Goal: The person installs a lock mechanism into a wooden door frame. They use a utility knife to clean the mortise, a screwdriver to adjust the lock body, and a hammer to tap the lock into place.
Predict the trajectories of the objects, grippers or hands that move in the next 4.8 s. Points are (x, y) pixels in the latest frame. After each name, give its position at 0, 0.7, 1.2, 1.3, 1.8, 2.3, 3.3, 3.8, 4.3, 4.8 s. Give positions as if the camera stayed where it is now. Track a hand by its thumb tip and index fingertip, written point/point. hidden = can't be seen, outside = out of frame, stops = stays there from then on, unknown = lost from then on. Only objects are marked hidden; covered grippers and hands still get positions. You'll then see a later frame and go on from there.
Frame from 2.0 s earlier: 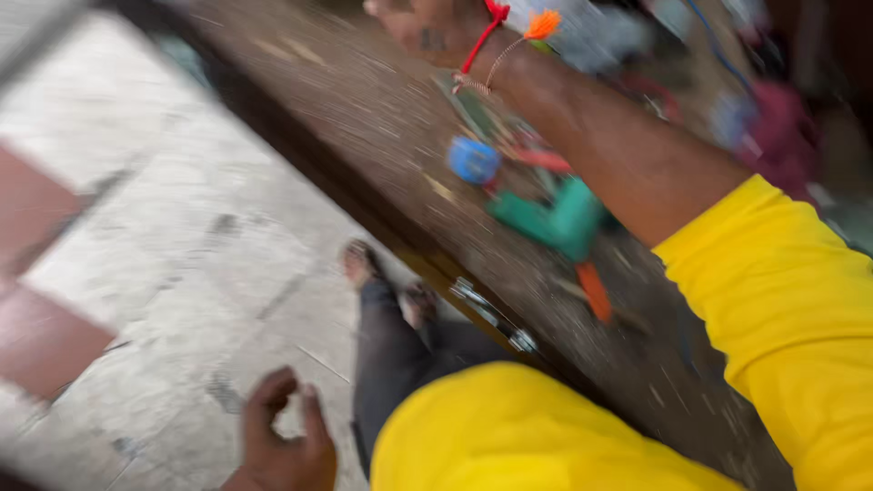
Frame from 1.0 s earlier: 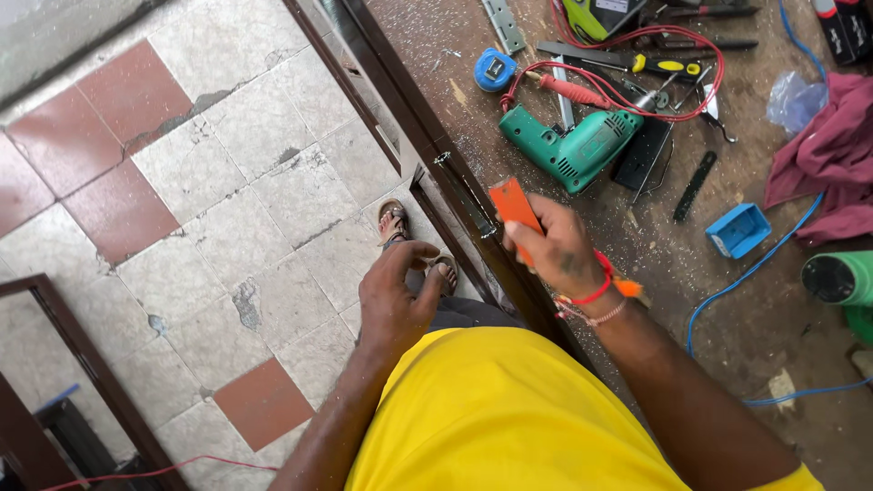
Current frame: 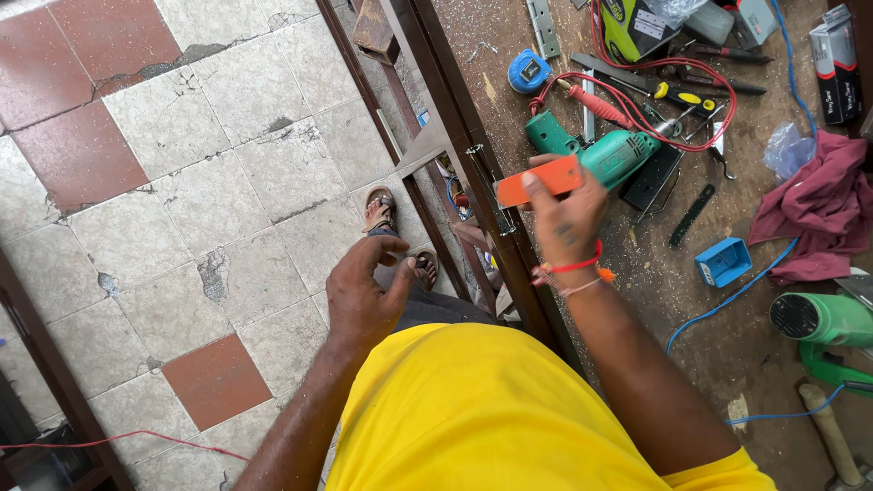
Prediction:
orange flat plastic plate: (539, 181) (533, 184) (537, 178) (534, 182) (523, 193) (543, 187) (539, 192) stops
left hand: (410, 263)/(404, 251) (408, 267)/(402, 255) (424, 266)/(416, 252) (445, 262)/(434, 240) (496, 254)/(451, 174) (470, 249)/(452, 193) (465, 248)/(458, 215) (460, 248)/(454, 217) (485, 243)/(480, 199) (472, 232)/(462, 155)
right hand: (524, 175)/(528, 164) (518, 180)/(518, 172) (522, 175)/(520, 168) (521, 176)/(519, 169) (513, 176)/(513, 167) (532, 176)/(529, 169) (529, 186)/(527, 176) (526, 178)/(523, 174) (521, 183)/(518, 177) (490, 203)/(489, 191)

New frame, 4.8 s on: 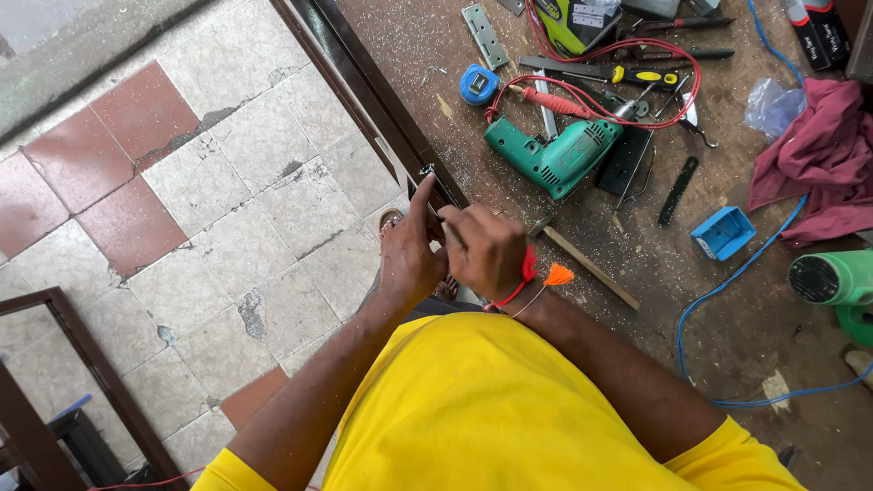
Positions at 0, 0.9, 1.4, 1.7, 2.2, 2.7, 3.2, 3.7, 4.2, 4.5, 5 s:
orange flat plastic plate: (498, 194) (498, 186) (498, 199) (495, 201) (501, 198) (489, 216) (524, 208) (549, 235) (547, 232) (587, 247) (657, 255)
small metal channel strip: (442, 195) (442, 195) (442, 195) (461, 227) (462, 224) (462, 220) (462, 187) (417, 157) (369, 110) (491, 200) (633, 210)
left hand: (453, 243)/(427, 174) (437, 205)/(449, 181) (436, 215)/(452, 185) (450, 217)/(458, 198) (452, 211)/(456, 200) (450, 212)/(457, 196) (472, 194)/(471, 185) (435, 168)/(443, 167) (381, 113)/(392, 111) (499, 181)/(507, 171) (444, 223)/(443, 212)
right hand: (454, 215)/(452, 204) (487, 181)/(483, 172) (490, 185)/(487, 182) (493, 191)/(490, 186) (501, 191)/(504, 178) (492, 199)/(498, 207) (525, 184)/(517, 207) (555, 208)/(542, 232) (554, 210)/(541, 226) (594, 244)/(597, 242) (649, 253)/(655, 242)

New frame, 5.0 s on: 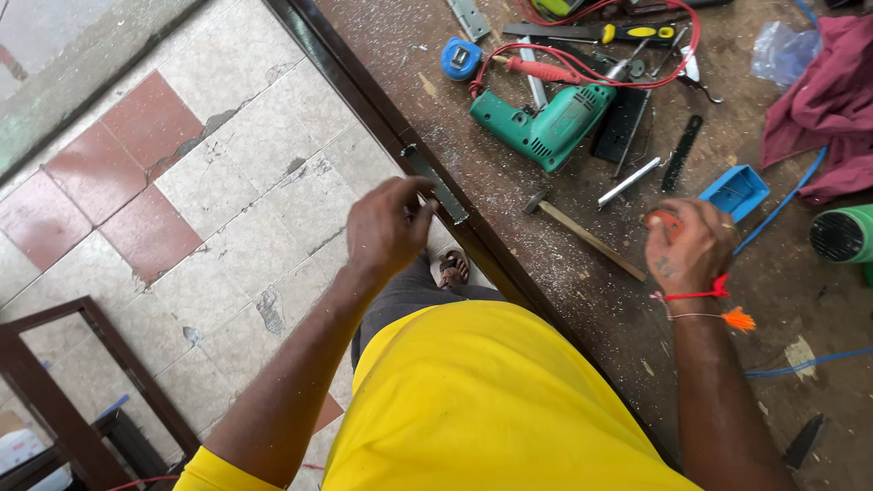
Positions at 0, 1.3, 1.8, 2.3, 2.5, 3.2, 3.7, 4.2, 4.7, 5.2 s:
metal file with yellow and black handle: (597, 33) (597, 33) (601, 42) (641, 38) (534, 178) (493, 185) (496, 208) (530, 160) (539, 283) (518, 277)
left hand: (436, 203)/(435, 192) (382, 266)/(379, 250) (378, 275)/(375, 257) (392, 267)/(385, 247) (407, 219)/(386, 191) (405, 186)/(400, 194) (396, 189)/(390, 191) (446, 222)/(418, 161) (429, 193)/(424, 174) (454, 205)/(448, 183)
right hand: (654, 219)/(659, 207) (582, 198)/(598, 155) (612, 57)/(605, 36) (647, 61)/(667, 38) (559, 196)/(557, 172) (524, 192)/(505, 184) (508, 191)/(495, 180) (534, 196)/(535, 160) (561, 319)/(545, 280) (513, 310)/(499, 249)

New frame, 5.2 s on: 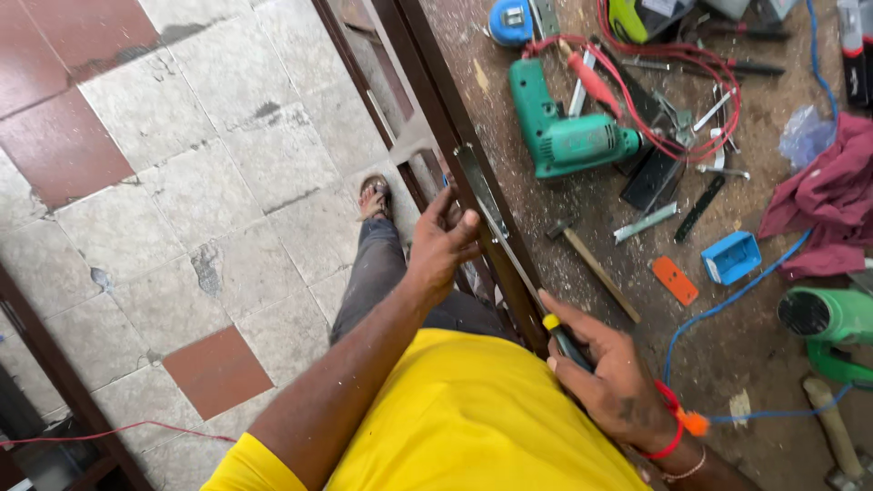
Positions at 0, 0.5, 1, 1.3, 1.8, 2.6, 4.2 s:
metal file with yellow and black handle: (540, 306) (497, 239) (495, 233) (561, 304) (549, 289) (507, 220) (519, 223)
left hand: (477, 211)/(468, 183) (473, 205)/(467, 180) (469, 205)/(465, 181) (469, 203)/(460, 180) (472, 210)/(462, 192) (473, 211)/(466, 191) (430, 159)/(490, 174)
right hand: (535, 341)/(527, 273) (516, 299)/(506, 235) (503, 285)/(496, 223) (576, 358)/(558, 293) (559, 333)/(547, 277) (522, 274)/(517, 226) (544, 281)/(522, 233)

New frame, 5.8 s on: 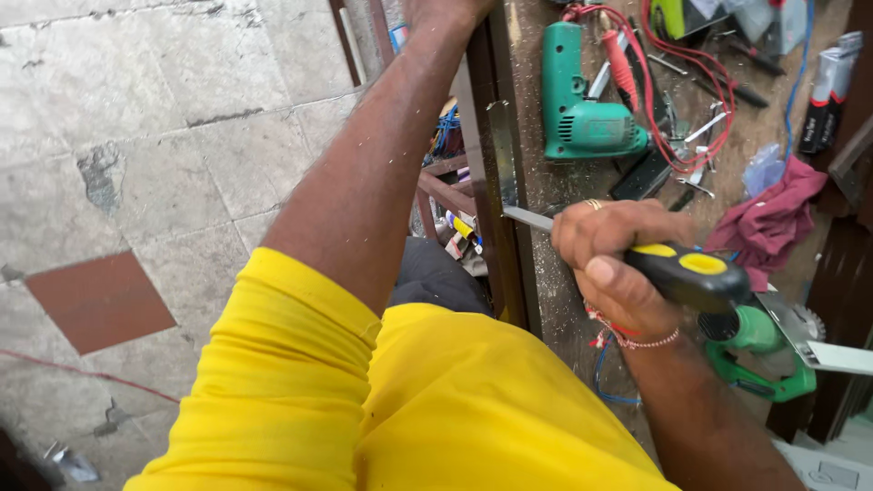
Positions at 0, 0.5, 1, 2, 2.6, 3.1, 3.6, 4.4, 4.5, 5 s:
metal file with yellow and black handle: (621, 247) (618, 248) (625, 251) (664, 254) (600, 248) (628, 257) (611, 258) (603, 251) stops
right hand: (610, 275)/(616, 280) (593, 264)/(604, 271) (592, 256)/(604, 264) (655, 278)/(663, 285) (569, 254)/(587, 264) (607, 282)/(614, 285) (591, 270)/(609, 283) (577, 269)/(597, 276) (582, 267)/(591, 267) (586, 273)/(598, 277)

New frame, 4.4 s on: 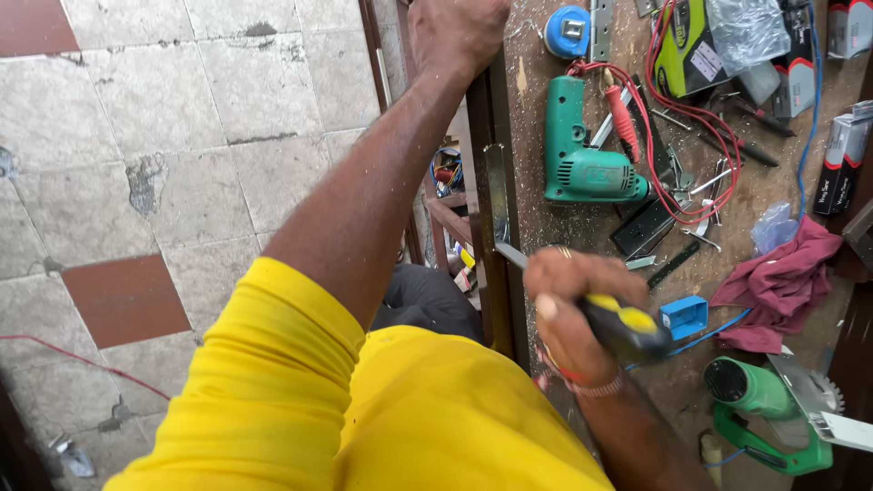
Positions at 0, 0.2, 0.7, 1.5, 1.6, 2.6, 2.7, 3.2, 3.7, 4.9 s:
metal file with yellow and black handle: (578, 293) (580, 293) (580, 292) (598, 311) (576, 291) (605, 160) (599, 125) (588, 144) (591, 145) (635, 141)
left hand: outside/(479, 11) outside/(479, 16) outside/(486, 10) outside outside outside outside outside outside outside
right hand: (551, 308)/(573, 317) (557, 307)/(568, 308) (556, 312)/(571, 317) (550, 303)/(571, 307) (553, 301)/(565, 299) (633, 178)/(595, 161) (677, 178)/(588, 131) (693, 200)/(579, 147) (710, 210)/(592, 162) (755, 195)/(627, 144)

